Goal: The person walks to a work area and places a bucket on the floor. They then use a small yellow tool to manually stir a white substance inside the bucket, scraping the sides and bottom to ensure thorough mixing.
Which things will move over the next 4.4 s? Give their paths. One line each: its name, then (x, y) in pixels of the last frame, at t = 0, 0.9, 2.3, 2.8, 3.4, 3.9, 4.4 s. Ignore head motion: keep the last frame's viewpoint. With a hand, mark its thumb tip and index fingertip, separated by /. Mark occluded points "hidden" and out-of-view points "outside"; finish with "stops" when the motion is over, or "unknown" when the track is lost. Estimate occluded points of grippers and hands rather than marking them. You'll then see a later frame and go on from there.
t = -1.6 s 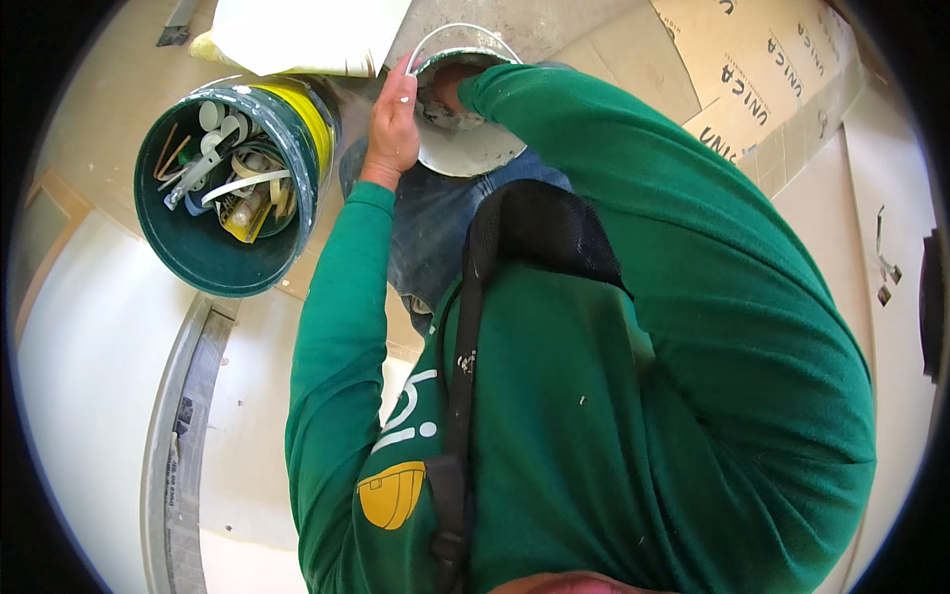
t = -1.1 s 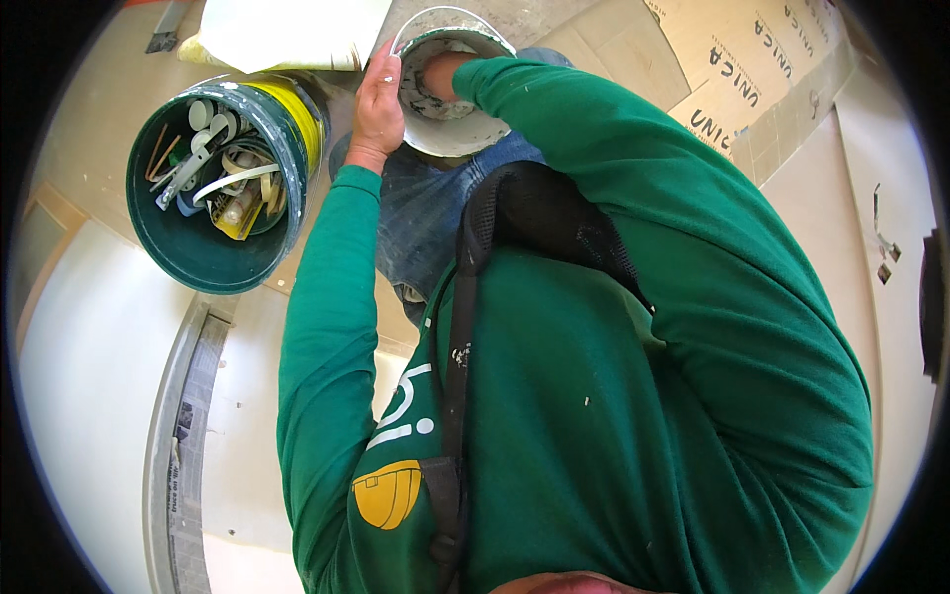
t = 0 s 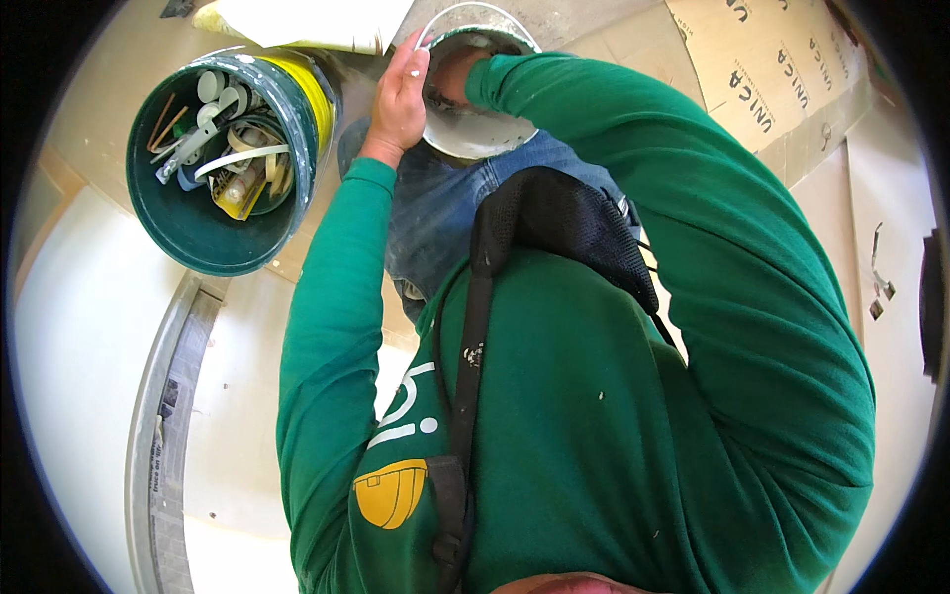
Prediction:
small green bucket with white interior: (477, 94) (478, 95) (480, 68) (474, 86) (487, 92) (490, 89) (482, 83)
left hand: (422, 53)/(425, 30) (421, 54)/(423, 30) (414, 87)/(387, 70) (438, 35)/(428, 28) (452, 43)/(450, 34) (448, 42)/(446, 34) (444, 34)/(442, 26)
right hand: (451, 88)/(451, 78) (469, 97)/(480, 104) (462, 68)/(456, 77) (473, 85)/(475, 83) (473, 87)/(478, 83) (473, 83)/(475, 89) (476, 79)/(475, 69)

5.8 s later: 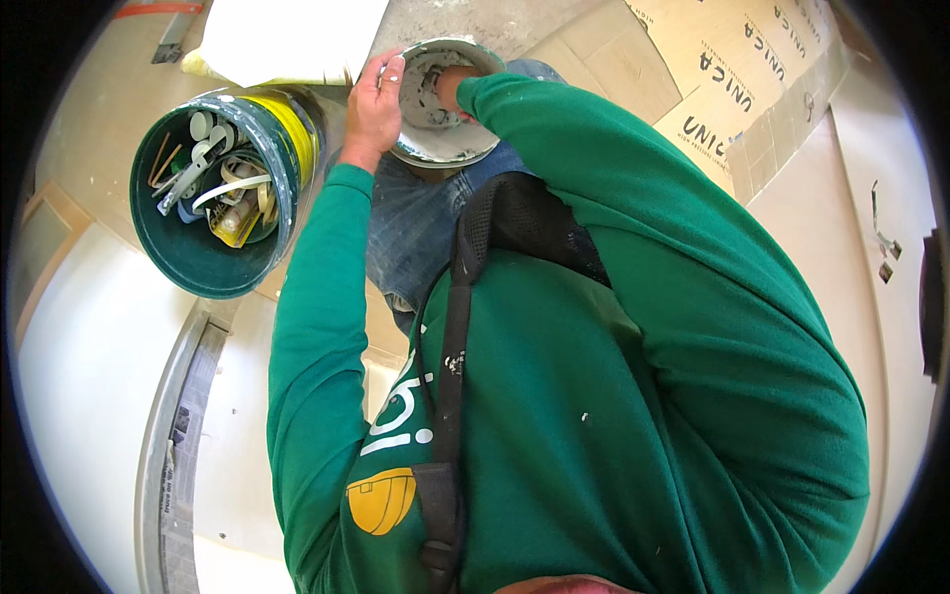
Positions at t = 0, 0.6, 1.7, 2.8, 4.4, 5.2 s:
scraper with yellow and black handle: hidden hidden (434, 130) (444, 122) (443, 114) (450, 115)
right hand: (446, 100)/(449, 102) (428, 124)/(422, 125) (419, 109)/(417, 117) (433, 100)/(436, 103) (423, 96)/(425, 106) (424, 98)/(435, 104)

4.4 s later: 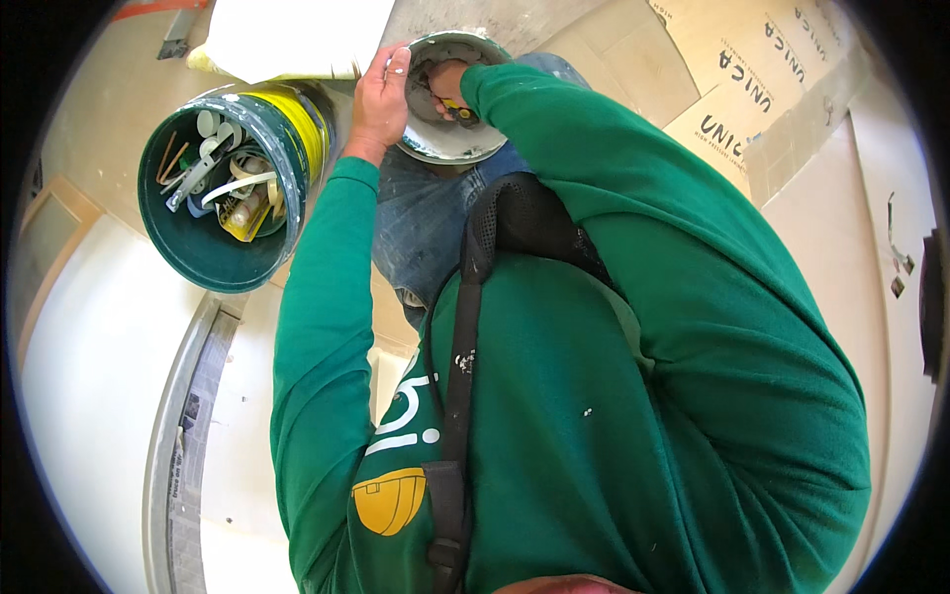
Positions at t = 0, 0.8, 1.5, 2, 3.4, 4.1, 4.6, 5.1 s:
right hand: (432, 89)/(435, 99) (433, 92)/(445, 97) (438, 91)/(445, 91) (474, 92)/(471, 86) (450, 80)/(455, 71) (422, 81)/(448, 92) (438, 91)/(441, 75) (440, 90)/(440, 86)

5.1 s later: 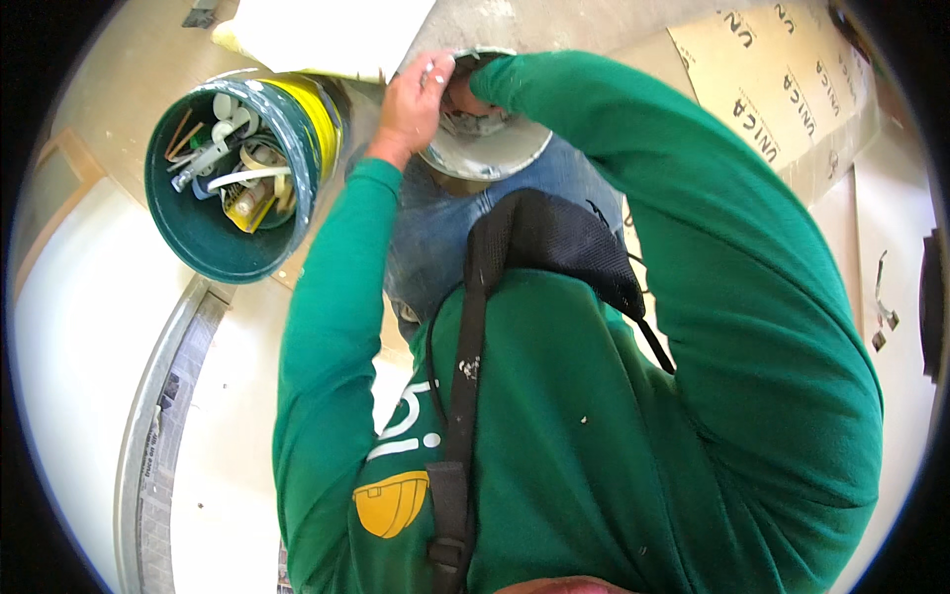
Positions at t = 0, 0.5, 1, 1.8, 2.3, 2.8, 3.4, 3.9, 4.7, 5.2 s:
scraper with yellow and black handle: hidden hidden hidden (480, 126) (469, 120) (487, 117) (518, 122) (520, 109) (527, 117) (531, 122)
right hand: (461, 103)/(461, 98) (475, 101)/(477, 95) (470, 124)/(471, 120) (445, 110)/(452, 111) (445, 116)/(449, 111) (469, 123)/(467, 113) (485, 114)/(492, 105) (519, 108)/(512, 102) (499, 86)/(504, 86) (507, 114)/(514, 119)

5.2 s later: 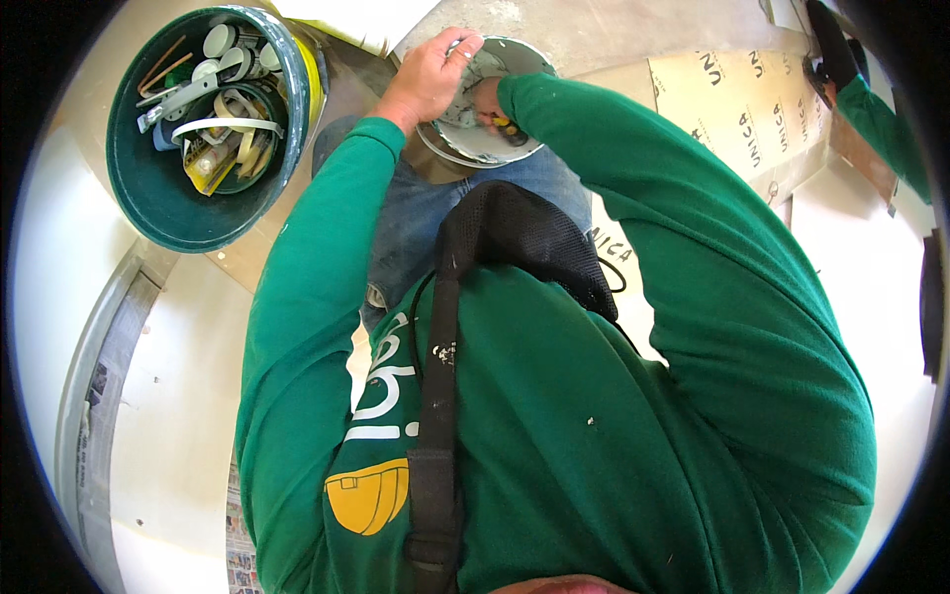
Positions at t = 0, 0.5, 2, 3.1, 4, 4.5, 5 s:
scraper with yellow and black handle: (502, 123) (475, 113) hidden hidden hidden hidden hidden
left hand: (475, 40)/(474, 36) (470, 45)/(466, 40) (468, 44)/(466, 34) (469, 32)/(464, 27) (453, 46)/(447, 39) stops
right hand: (480, 112)/(485, 118) (462, 85)/(458, 103) (459, 82)/(456, 71) (505, 89)/(498, 83) (490, 84)/(488, 78) (474, 88)/(477, 81) (491, 92)/(480, 86)

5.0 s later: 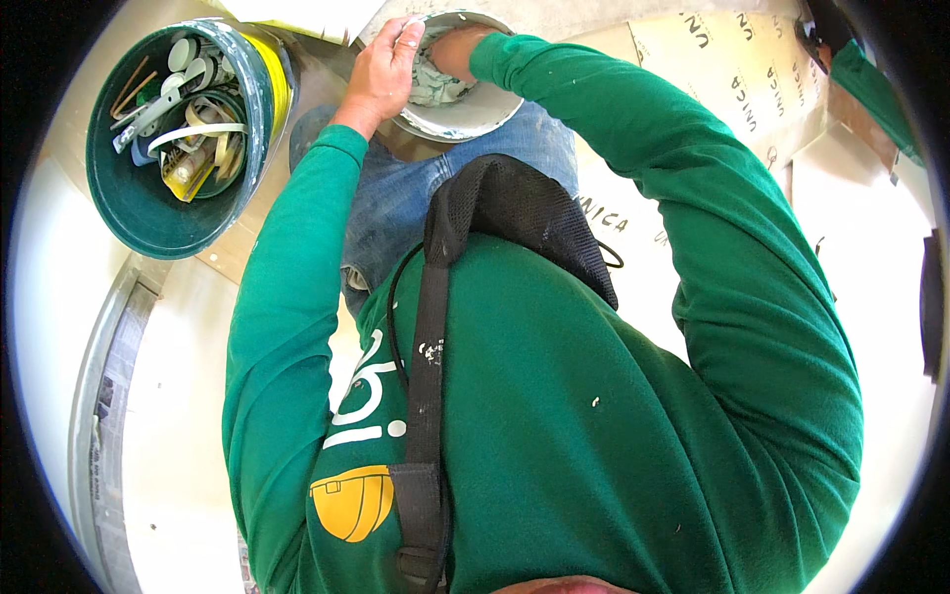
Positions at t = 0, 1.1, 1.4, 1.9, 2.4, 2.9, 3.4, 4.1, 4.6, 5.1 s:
small green bucket with white interior: (453, 77) (454, 76) (455, 78) (455, 75) (492, 16) outside hidden outside outside (451, 80)
scraper with yellow and black handle: hidden hidden hidden hidden (493, 63) outside outside outside (669, 18) (486, 142)
left hand: (418, 26)/(415, 18) (417, 22)/(417, 20) (422, 29)/(417, 21) (413, 31)/(396, 27) outside (418, 119)/(401, 96) (369, 170)/(354, 149) (369, 170)/(353, 151) (366, 152)/(351, 137) (392, 65)/(379, 48)
right hand: (465, 67)/(455, 62) (440, 75)/(435, 68) (427, 75)/(426, 68) (434, 85)/(443, 84) (500, 84)/(520, 58) outside outside outside (719, 6)/outside (503, 144)/(503, 118)

